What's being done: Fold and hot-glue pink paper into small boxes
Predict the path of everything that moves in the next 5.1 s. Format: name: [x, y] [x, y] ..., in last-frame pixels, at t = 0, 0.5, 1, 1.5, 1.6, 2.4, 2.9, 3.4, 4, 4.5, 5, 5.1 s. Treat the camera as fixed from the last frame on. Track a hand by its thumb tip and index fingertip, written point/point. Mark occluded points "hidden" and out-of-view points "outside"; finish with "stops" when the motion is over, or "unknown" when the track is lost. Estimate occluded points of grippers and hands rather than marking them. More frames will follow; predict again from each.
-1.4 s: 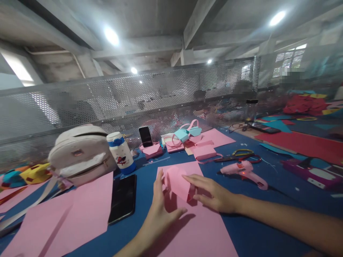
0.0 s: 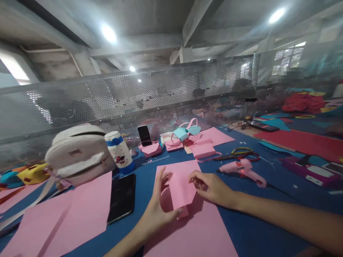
pink paper box with flap: [182, 193] [181, 201] [182, 203] [188, 202] [193, 206] [188, 213] [187, 201] [189, 217] [190, 216] [191, 223] stops
left hand: [181, 206]/[164, 168] [178, 205]/[172, 172] [169, 188]/[180, 175] [172, 185]/[186, 186] [175, 188]/[186, 188] [184, 200]/[181, 204] [175, 187]/[178, 193] [183, 203]/[178, 210] [179, 205]/[169, 211] [172, 209]/[186, 211] [161, 215]/[174, 217] [159, 218]/[174, 218]
right hand: [199, 190]/[190, 185] [190, 201]/[191, 195] [192, 213]/[184, 188] [192, 179]/[195, 180] [192, 180]/[192, 180] [192, 199]/[201, 197] [192, 183]/[191, 187] [192, 198]/[203, 197] [194, 202]/[200, 200] [196, 200]/[188, 205] [206, 195]/[202, 206] [208, 194]/[205, 206]

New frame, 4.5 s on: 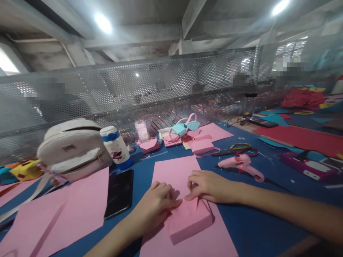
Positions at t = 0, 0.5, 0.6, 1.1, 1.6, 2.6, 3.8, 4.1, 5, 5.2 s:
pink paper box with flap: [189, 218] [189, 218] [190, 218] [192, 221] [186, 224] [180, 195] [183, 202] [184, 214] [181, 203] [185, 209]
left hand: [169, 204]/[184, 205] [159, 210]/[172, 212] [157, 213]/[172, 213] [176, 208]/[180, 206] [175, 188]/[178, 197] [178, 212]/[162, 163] [164, 187]/[178, 193] [182, 199]/[178, 207] [172, 190]/[164, 198] [175, 199]/[171, 200]
right hand: [194, 195]/[186, 200] [204, 190]/[200, 201] [206, 189]/[203, 201] [201, 203]/[181, 201] [189, 222]/[178, 216] [191, 186]/[171, 180] [185, 182]/[197, 186] [187, 192]/[199, 191] [186, 188]/[195, 185] [188, 189]/[198, 183]

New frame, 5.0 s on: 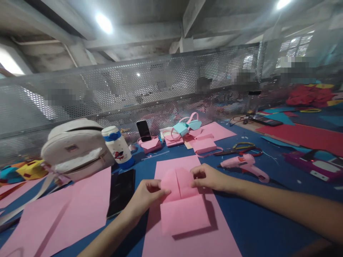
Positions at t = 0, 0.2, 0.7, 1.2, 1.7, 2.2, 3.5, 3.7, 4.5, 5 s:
pink paper box with flap: [183, 204] [187, 209] [193, 216] [191, 208] [190, 205] [191, 210] [185, 191] [183, 191] [178, 198] [180, 203]
left hand: [173, 190]/[165, 199] [177, 200]/[173, 201] [177, 203]/[170, 205] [177, 200]/[183, 203] [175, 200]/[181, 195] [172, 200]/[173, 203] [176, 208]/[181, 193] [175, 215]/[176, 176] [183, 226]/[162, 169] [183, 231]/[169, 172]
right hand: [188, 189]/[197, 185] [190, 189]/[201, 184] [190, 203]/[196, 194] [190, 195]/[184, 201] [193, 194]/[191, 194] [202, 194]/[208, 197] [195, 176]/[183, 180] [195, 179]/[182, 181] [191, 208]/[179, 186] [186, 189]/[181, 182]

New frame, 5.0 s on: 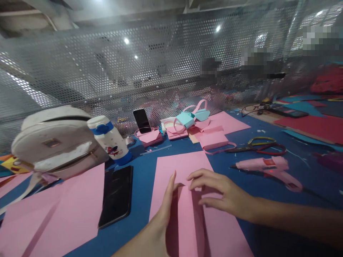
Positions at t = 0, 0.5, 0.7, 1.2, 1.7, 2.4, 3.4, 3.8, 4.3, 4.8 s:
pink paper box with flap: [188, 223] [187, 224] [185, 215] [181, 200] [182, 200] [182, 202] [186, 203] [186, 204] stops
left hand: outside/[172, 176] outside/[182, 186] [187, 247]/[186, 189] [179, 208]/[181, 187] [180, 209]/[184, 190] [181, 206]/[190, 195] [184, 209]/[194, 199] [183, 209]/[195, 200] [186, 210]/[198, 200] [187, 208]/[197, 198]
right hand: [197, 204]/[189, 193] [197, 198]/[192, 190] [198, 194]/[195, 187] [198, 194]/[197, 189] [198, 190]/[194, 187] [198, 191]/[195, 190] [195, 197]/[197, 197] [193, 195]/[194, 198] [192, 198]/[193, 201] [190, 199]/[192, 201]

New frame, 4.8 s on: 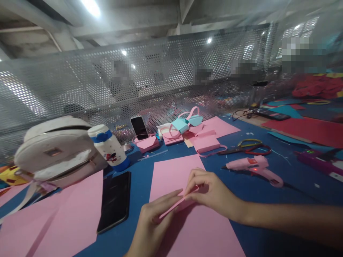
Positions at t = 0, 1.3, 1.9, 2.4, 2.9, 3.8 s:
pink paper box with flap: [178, 204] [187, 201] [184, 200] [185, 198] [187, 202] [187, 194]
left hand: [180, 205]/[188, 195] [184, 193]/[187, 198] [174, 196]/[178, 201] [174, 193]/[181, 193] [181, 194]/[184, 198] [167, 193]/[168, 199]
right hand: [182, 197]/[184, 198] [187, 191]/[192, 193] [191, 188]/[193, 191] [193, 185]/[195, 189] [186, 192]/[193, 195] [195, 174]/[198, 177]

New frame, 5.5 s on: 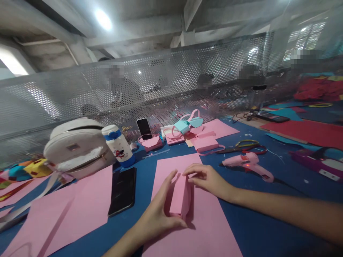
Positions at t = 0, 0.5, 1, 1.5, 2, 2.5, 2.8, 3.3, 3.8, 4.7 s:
pink paper box with flap: [180, 196] [177, 195] [177, 196] [177, 197] [177, 198] [173, 190] [172, 186] [171, 189] [168, 188] [181, 142]
left hand: [188, 224]/[175, 171] [188, 219]/[167, 169] [185, 217]/[169, 170] [187, 218]/[175, 172] [182, 219]/[171, 170] [179, 207]/[168, 168] [180, 200]/[173, 171] [175, 199]/[174, 186] [170, 194]/[168, 170] [176, 147]/[184, 139]
right hand: [186, 179]/[183, 177] [189, 202]/[175, 195] [191, 197]/[175, 191] [192, 187]/[175, 179] [191, 189]/[175, 180] [194, 189]/[176, 175] [193, 191]/[174, 185] [198, 195]/[197, 201] [194, 196]/[190, 201] [196, 210]/[192, 216]

